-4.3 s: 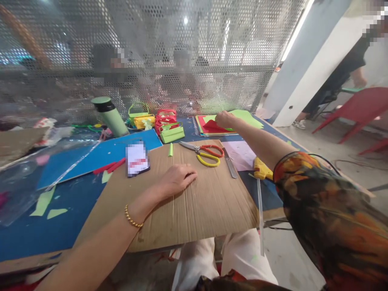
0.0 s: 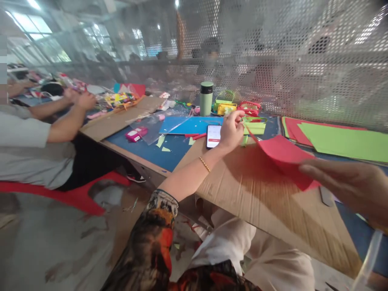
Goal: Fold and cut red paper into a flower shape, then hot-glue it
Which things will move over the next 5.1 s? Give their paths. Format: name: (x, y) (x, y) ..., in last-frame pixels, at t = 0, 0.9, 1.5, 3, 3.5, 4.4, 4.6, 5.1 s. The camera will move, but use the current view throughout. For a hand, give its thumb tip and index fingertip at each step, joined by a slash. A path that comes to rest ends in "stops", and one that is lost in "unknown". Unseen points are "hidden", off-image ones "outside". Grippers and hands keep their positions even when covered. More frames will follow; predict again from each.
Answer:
red paper sheet: (287, 160) (275, 190) (268, 184) (260, 175) (259, 174) (260, 175) (259, 175) (253, 172)
left hand: (236, 122)/(245, 115) (228, 203)/(240, 196) (225, 184)/(222, 186) (230, 161)/(230, 153) (230, 162)/(230, 150) (230, 163)/(231, 153) (229, 162)/(231, 154) (229, 167)/(226, 148)

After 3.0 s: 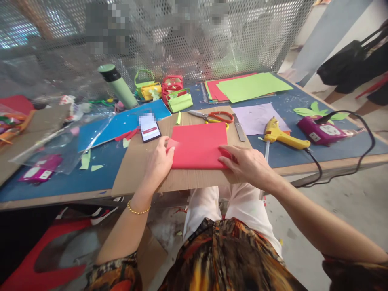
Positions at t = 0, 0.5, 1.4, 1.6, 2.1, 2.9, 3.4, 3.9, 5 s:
red paper sheet: (199, 146) (198, 146) (199, 146) (199, 147) (185, 149) (207, 159) (204, 158) (192, 155) (186, 153)
left hand: (171, 148)/(169, 139) (172, 148)/(168, 137) (172, 149)/(170, 139) (170, 149)/(170, 140) (157, 159)/(146, 140) (205, 183)/(209, 177) (181, 167)/(180, 174) (199, 151)/(196, 134) (181, 148)/(186, 142)
right hand: (221, 157)/(219, 152) (220, 159)/(219, 156) (224, 158)/(220, 153) (224, 158)/(220, 153) (223, 150)/(218, 128) (256, 187)/(242, 190) (242, 157)/(238, 147) (225, 150)/(218, 137) (225, 173)/(219, 152)

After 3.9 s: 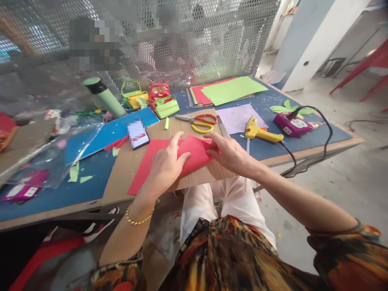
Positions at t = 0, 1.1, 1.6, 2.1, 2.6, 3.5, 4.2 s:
left hand: (186, 153)/(182, 137) (169, 152)/(174, 146) (168, 154)/(174, 146) stops
right hand: (210, 150)/(203, 138) (212, 172)/(205, 152) (215, 169)/(211, 150) (216, 167)/(214, 150) stops

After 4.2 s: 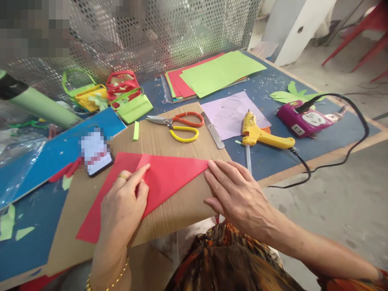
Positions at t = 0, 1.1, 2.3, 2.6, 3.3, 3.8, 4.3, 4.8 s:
red paper sheet: (152, 179) (152, 182) (153, 184) (151, 180) (152, 175) (146, 173) (172, 187) (184, 192)
left hand: (139, 180)/(146, 164) (139, 183)/(148, 166) (162, 180)/(153, 166) (178, 184)/(157, 168) (182, 184)/(156, 165) (181, 187)/(156, 165) (172, 231)/(157, 191) (174, 225)/(155, 186)
right hand: (205, 196)/(203, 173) (207, 194)/(205, 174) (207, 197)/(205, 176) (203, 176)/(203, 167) (151, 160)/(152, 152) (149, 161)/(154, 158) (184, 163)/(193, 163) (197, 166)/(206, 167)

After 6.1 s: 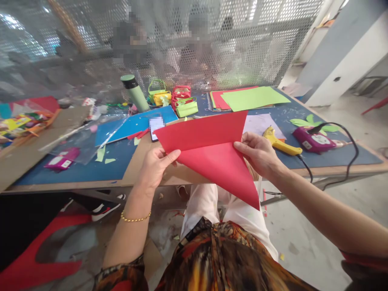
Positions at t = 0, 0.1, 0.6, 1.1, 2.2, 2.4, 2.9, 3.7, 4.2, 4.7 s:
red paper sheet: (210, 148) (209, 148) (194, 102) (195, 166) (194, 153) (194, 154) (194, 154) (196, 153) stops
left hand: (185, 152)/(179, 152) (185, 151)/(179, 152) (167, 117)/(154, 117) (170, 168)/(171, 170) (171, 162)/(161, 170) (171, 161)/(163, 169) (171, 161)/(161, 164) (170, 161)/(166, 153) (177, 162)/(177, 166) (190, 164)/(181, 162)
right hand: (233, 144)/(240, 144) (235, 144)/(241, 145) (225, 105)/(237, 108) (217, 160)/(215, 165) (214, 157)/(225, 160) (215, 159)/(224, 160) (215, 159)/(223, 161) (216, 160)/(225, 160) (215, 160)/(223, 160) (220, 158)/(222, 151)

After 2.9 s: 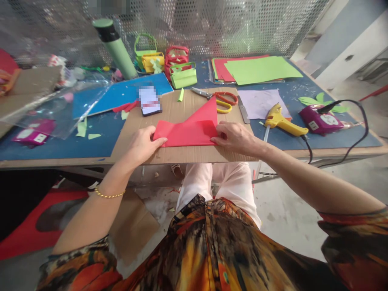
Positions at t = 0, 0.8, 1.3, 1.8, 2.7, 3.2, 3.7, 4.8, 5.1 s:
left hand: (166, 139)/(154, 141) (164, 139)/(160, 130) (173, 139)/(172, 144) (187, 142)/(177, 140) (187, 141)/(178, 139) (202, 142)/(195, 140) (166, 144)/(160, 146) (202, 165)/(192, 145) (201, 165)/(190, 144)
right hand: (214, 138)/(223, 140) (215, 139)/(225, 139) (213, 139)/(223, 139) (220, 137)/(222, 129) (216, 150)/(211, 152) (213, 152)/(215, 155) (215, 152)/(216, 156) (209, 151)/(212, 153) (222, 149)/(226, 154)

